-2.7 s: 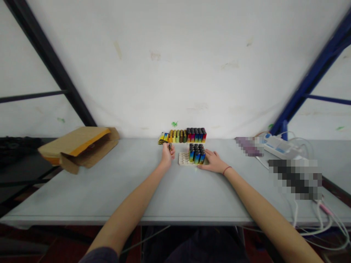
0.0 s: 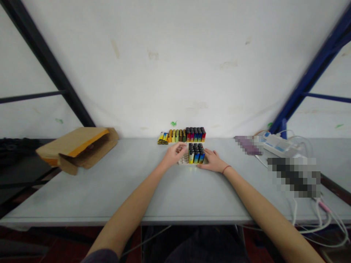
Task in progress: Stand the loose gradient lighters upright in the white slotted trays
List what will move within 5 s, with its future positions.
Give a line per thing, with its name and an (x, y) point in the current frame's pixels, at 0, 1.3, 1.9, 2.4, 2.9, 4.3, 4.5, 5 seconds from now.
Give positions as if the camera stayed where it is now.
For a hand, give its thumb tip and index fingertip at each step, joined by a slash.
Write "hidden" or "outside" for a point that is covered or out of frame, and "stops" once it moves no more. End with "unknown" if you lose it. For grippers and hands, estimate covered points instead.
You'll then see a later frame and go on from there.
blue-yellow gradient lighter: (165, 136) (161, 136) (156, 138) (153, 145) (173, 151) stops
white-yellow gradient lighter: hidden hidden hidden (148, 144) (165, 147) (161, 152) stops
white-yellow gradient lighter: hidden hidden (148, 138) (144, 145) (160, 148) (155, 155) stops
left hand: (186, 149)/(186, 147) (163, 140)/(162, 137) (157, 142)/(158, 140) (155, 151)/(156, 147) (170, 155)/(172, 149) (173, 141)/(174, 151) (172, 143)/(172, 152) (169, 142)/(172, 152)

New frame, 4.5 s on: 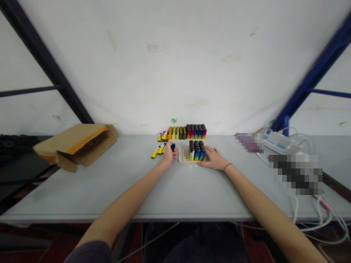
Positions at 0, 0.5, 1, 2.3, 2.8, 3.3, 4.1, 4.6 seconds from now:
blue-yellow gradient lighter: (173, 148) (171, 147) (171, 147) (188, 146) (188, 146) (188, 146) (191, 143) (190, 143)
white-yellow gradient lighter: (163, 148) (163, 148) (163, 148) (163, 148) (172, 147) (174, 142) (172, 147) (173, 146)
left hand: (172, 140)/(173, 150) (169, 139)/(172, 149) (170, 140)/(173, 147) (184, 147)/(188, 140) (171, 149)/(172, 149) (177, 146)/(177, 145) (171, 140)/(172, 149) (171, 140)/(173, 149)

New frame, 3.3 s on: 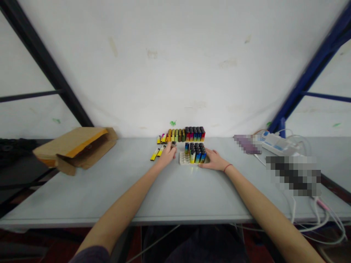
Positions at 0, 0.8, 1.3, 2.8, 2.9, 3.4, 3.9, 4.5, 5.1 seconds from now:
white-yellow gradient lighter: (173, 145) (171, 149) (172, 149) (188, 149) stops
white-yellow gradient lighter: (161, 151) (161, 151) (161, 151) (161, 151) (161, 151) (161, 151) (174, 151) (176, 146) (170, 149)
left hand: (176, 148)/(176, 148) (170, 143)/(171, 152) (170, 143)/(172, 151) (188, 151)/(188, 148) (188, 151)/(190, 147) (179, 148)/(180, 142) (176, 153)/(175, 152) (174, 140)/(177, 146) (169, 142)/(171, 150)

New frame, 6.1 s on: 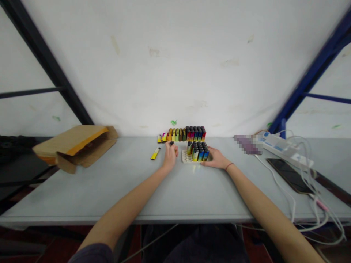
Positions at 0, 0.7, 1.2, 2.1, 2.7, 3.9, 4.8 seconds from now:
white-yellow gradient lighter: (171, 145) (188, 150) (189, 152) (189, 152) (189, 152) (189, 152) hidden
white-yellow gradient lighter: (155, 153) (155, 153) (155, 153) (168, 148) (174, 150) (168, 147) (186, 152)
left hand: (174, 142)/(175, 145) (188, 152)/(188, 147) (182, 146)/(183, 144) (168, 137)/(170, 144) (173, 137)/(176, 146) (167, 141)/(169, 149) (190, 155)/(190, 151)

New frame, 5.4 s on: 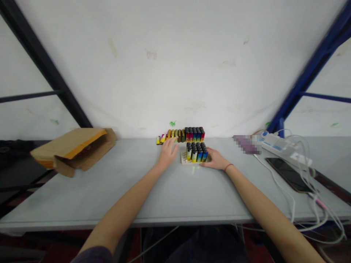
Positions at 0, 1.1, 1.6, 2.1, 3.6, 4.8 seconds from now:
magenta-yellow gradient lighter: hidden (155, 138) (154, 138) (153, 142) (146, 154) (155, 145)
red-yellow gradient lighter: hidden (165, 137) (163, 137) (162, 140) (165, 156) (166, 149)
blue-yellow gradient lighter: hidden hidden (166, 139) (165, 143) (170, 155) (173, 154)
left hand: (176, 145)/(178, 138) (166, 143)/(164, 138) (165, 144)/(166, 141) (165, 148)/(166, 144) (171, 161)/(171, 151) (157, 141)/(157, 144)

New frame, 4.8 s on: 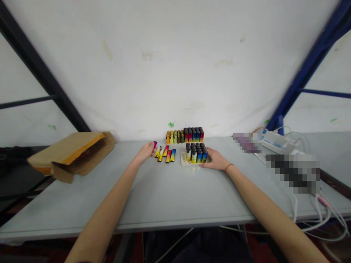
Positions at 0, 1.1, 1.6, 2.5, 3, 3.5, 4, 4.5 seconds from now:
magenta-yellow gradient lighter: (155, 146) hidden (163, 147) (188, 154) (189, 157) stops
blue-yellow gradient lighter: (173, 155) (173, 155) (173, 155) (173, 155) (173, 155) (173, 155) (178, 152) (174, 145)

